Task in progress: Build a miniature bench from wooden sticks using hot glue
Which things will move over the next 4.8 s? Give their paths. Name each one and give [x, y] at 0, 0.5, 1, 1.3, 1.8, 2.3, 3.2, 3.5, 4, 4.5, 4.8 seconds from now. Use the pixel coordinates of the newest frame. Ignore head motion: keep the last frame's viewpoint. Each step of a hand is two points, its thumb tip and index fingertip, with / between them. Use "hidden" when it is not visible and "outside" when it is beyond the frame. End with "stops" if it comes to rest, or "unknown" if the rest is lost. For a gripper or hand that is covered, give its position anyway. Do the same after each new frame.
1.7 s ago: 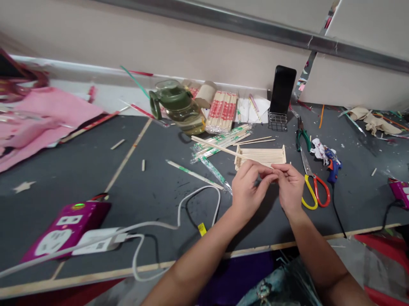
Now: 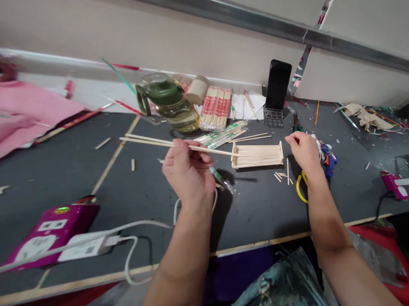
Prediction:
wooden bench model with lattice sides and back rail: hidden hidden [381, 146] [381, 146] [381, 146] [381, 146] [372, 138] [370, 122] [304, 94] [252, 96] [249, 102]
long wooden stick: [179, 146] [177, 146] [204, 145] [221, 149] [229, 151] [224, 148] [223, 148] [220, 149] [213, 147] [195, 143] [199, 144]
long wooden stick: [181, 144] [178, 144] [205, 143] [221, 148] [229, 149] [224, 147] [224, 147] [221, 147] [213, 145] [195, 141] [199, 142]
left hand: [178, 135]/[196, 146] [179, 137]/[196, 146] [217, 142]/[225, 146] [235, 147]/[236, 147] [231, 145]/[231, 149] [229, 145]/[226, 148] [229, 141]/[227, 148] [225, 142]/[223, 149] [208, 136]/[212, 145] [191, 132]/[200, 143] [192, 132]/[201, 143]
right hand: [288, 136]/[287, 143] [281, 134]/[280, 140] [266, 154]/[264, 146] [264, 160]/[258, 157] [273, 157]/[268, 162] [352, 147]/[356, 149] [362, 135]/[361, 138] [366, 130]/[365, 136] [313, 101]/[322, 110] [271, 100]/[280, 102] [268, 104]/[277, 104]

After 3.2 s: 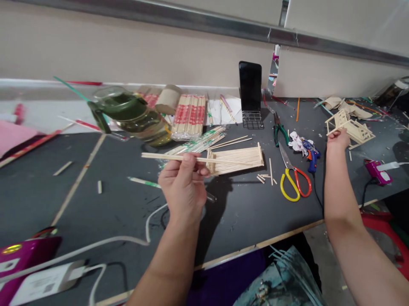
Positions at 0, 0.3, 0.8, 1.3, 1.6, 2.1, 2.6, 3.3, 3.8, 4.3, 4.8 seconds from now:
wooden bench model with lattice sides and back rail: [350, 128] [340, 114] [261, 93] [216, 101] [215, 107] [219, 114] [227, 126] [225, 126] [228, 122] [236, 130] [234, 133]
long wooden stick: [189, 159] [184, 160] [175, 159] [157, 157] [161, 158] [164, 158] [159, 158] [162, 160] [160, 158] [170, 158] [178, 156]
long wooden stick: [189, 157] [184, 158] [175, 157] [156, 155] [161, 156] [164, 156] [158, 156] [162, 158] [160, 156] [170, 156] [178, 154]
left hand: [193, 151]/[195, 158] [187, 152]/[190, 159] [165, 149]/[176, 156] [147, 146]/[164, 156] [149, 146]/[165, 156] [153, 147]/[167, 156] [148, 149]/[166, 156] [148, 148]/[167, 156] [147, 145]/[164, 156] [153, 149]/[170, 156] [173, 149]/[182, 153]
right hand: [343, 127]/[342, 130] [342, 121]/[342, 127] [281, 98]/[293, 107] [241, 102]/[252, 103] [239, 106]/[249, 106] [239, 112]/[247, 111] [240, 119]/[250, 118] [246, 108]/[254, 124] [247, 117]/[251, 121] [249, 123]/[251, 121] [251, 126]/[259, 128]

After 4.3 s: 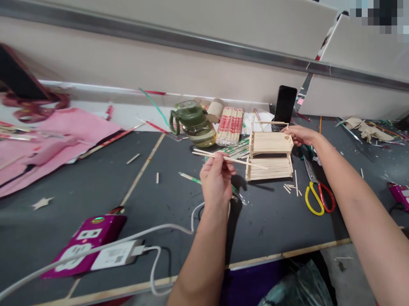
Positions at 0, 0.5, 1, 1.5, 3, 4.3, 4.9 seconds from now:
long wooden stick: [228, 160] [234, 159] [247, 161] [249, 170] [213, 159] [244, 144] [243, 145]
long wooden stick: [228, 158] [234, 157] [249, 159] [253, 168] [320, 135] [303, 144] [298, 144]
left hand: [221, 151]/[226, 158] [234, 153]/[234, 157] [252, 160]/[249, 160] [246, 161]/[247, 161] [232, 154]/[236, 158] [251, 161]/[252, 159] [250, 162]/[251, 162]
right hand: [282, 136]/[282, 134] [283, 138]/[289, 140] [291, 157]/[289, 158] [287, 181]/[287, 186] [302, 161]/[302, 160] [296, 163]/[292, 165] [295, 163]/[290, 166]

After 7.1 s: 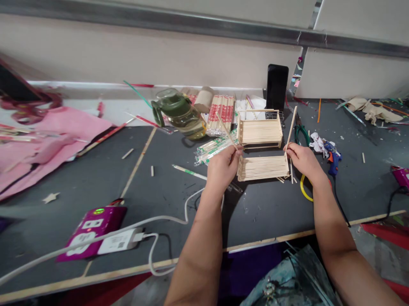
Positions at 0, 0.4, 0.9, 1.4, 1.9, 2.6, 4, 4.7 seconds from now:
wooden bench model with lattice sides and back rail: [259, 130] [259, 130] [259, 130] [260, 131] [266, 119] [365, 121] [381, 127] hidden
long wooden stick: [229, 135] [228, 134] [202, 128] [188, 132] [193, 132] [198, 132] [258, 154] [301, 141]
long wooden stick: [291, 130] [291, 130] [261, 148] [199, 137] [202, 137] [206, 135] [260, 153] [311, 138]
left hand: [239, 152]/[243, 149] [239, 152]/[242, 150] [241, 151]/[245, 160] [216, 143]/[222, 149] [218, 143]/[223, 148] [224, 142]/[227, 147] [262, 174]/[260, 183] [236, 150]/[238, 150]
right hand: [288, 150]/[283, 152] [288, 150]/[283, 153] [268, 158]/[264, 161] [279, 130]/[283, 133] [283, 128]/[287, 132] [357, 126]/[357, 132] [251, 159]/[251, 158] [307, 133]/[305, 141]

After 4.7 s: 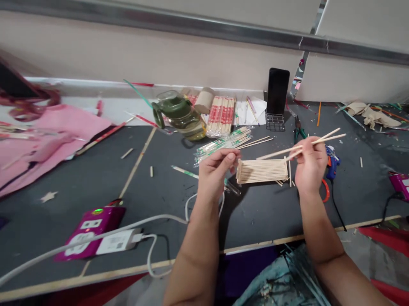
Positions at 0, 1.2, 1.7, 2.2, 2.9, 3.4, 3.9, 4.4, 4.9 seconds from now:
small wooden stick bench: [263, 171] [256, 158] [263, 151] [263, 151] [264, 150] [262, 152] stops
long wooden stick: [300, 148] hidden [294, 165] [287, 170] [290, 167] [292, 172] [270, 186] [264, 200] [256, 195]
long wooden stick: [310, 145] hidden [296, 162] [288, 168] [291, 166] [293, 170] [272, 186] [265, 195] [258, 195]
left hand: [237, 154]/[238, 154] [228, 152]/[237, 161] [231, 153]/[238, 149] [252, 158]/[252, 143] [241, 160]/[243, 150] [241, 162]/[240, 156] [271, 190]/[275, 186] [248, 193]/[241, 189] [240, 181]/[239, 183]

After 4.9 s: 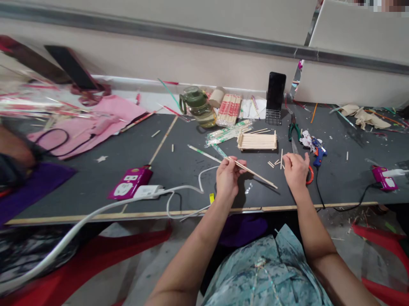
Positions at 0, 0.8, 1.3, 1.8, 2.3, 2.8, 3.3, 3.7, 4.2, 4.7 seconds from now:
long wooden stick: [248, 171] [237, 157] [240, 139] [283, 126] [275, 130] [256, 134] [255, 135] [237, 134] [248, 169] [259, 162]
long wooden stick: [250, 171] [239, 153] [241, 139] [284, 126] [276, 130] [257, 134] [257, 133] [238, 134] [238, 173] [257, 162]
left hand: [236, 157]/[235, 160] [221, 138]/[225, 144] [231, 127]/[231, 134] [235, 130]/[237, 131] [238, 132]/[242, 136] [236, 131]/[239, 133] [238, 131]/[239, 134] [233, 131]/[240, 131] [260, 159]/[251, 167] [252, 169]/[252, 170]
right hand: [285, 157]/[281, 159] [275, 137]/[276, 141] [262, 152]/[259, 154] [282, 136]/[281, 141] [283, 139]/[281, 143] [278, 135]/[275, 140] [277, 135]/[273, 138] [261, 138]/[258, 141] [274, 166]/[272, 168] [274, 171]/[273, 171]

